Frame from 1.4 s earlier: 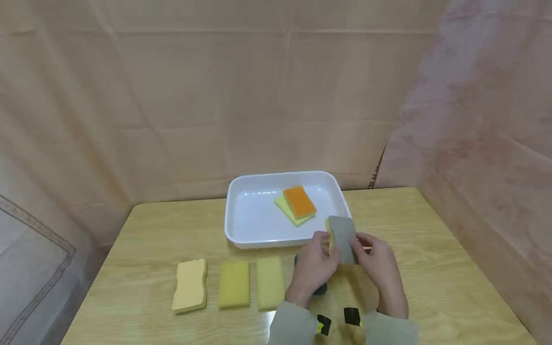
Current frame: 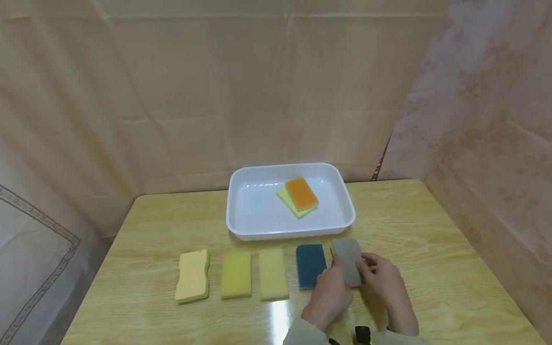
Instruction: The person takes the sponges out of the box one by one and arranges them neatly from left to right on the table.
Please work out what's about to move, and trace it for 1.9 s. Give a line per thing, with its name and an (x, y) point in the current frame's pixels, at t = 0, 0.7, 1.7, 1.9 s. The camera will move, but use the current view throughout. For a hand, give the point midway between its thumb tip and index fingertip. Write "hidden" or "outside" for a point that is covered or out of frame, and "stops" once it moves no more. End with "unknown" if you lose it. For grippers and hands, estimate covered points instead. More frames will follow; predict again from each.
left hand: (344, 270) (341, 272) (331, 227) (315, 207)
right hand: (361, 257) (360, 258) (345, 222) (334, 208)

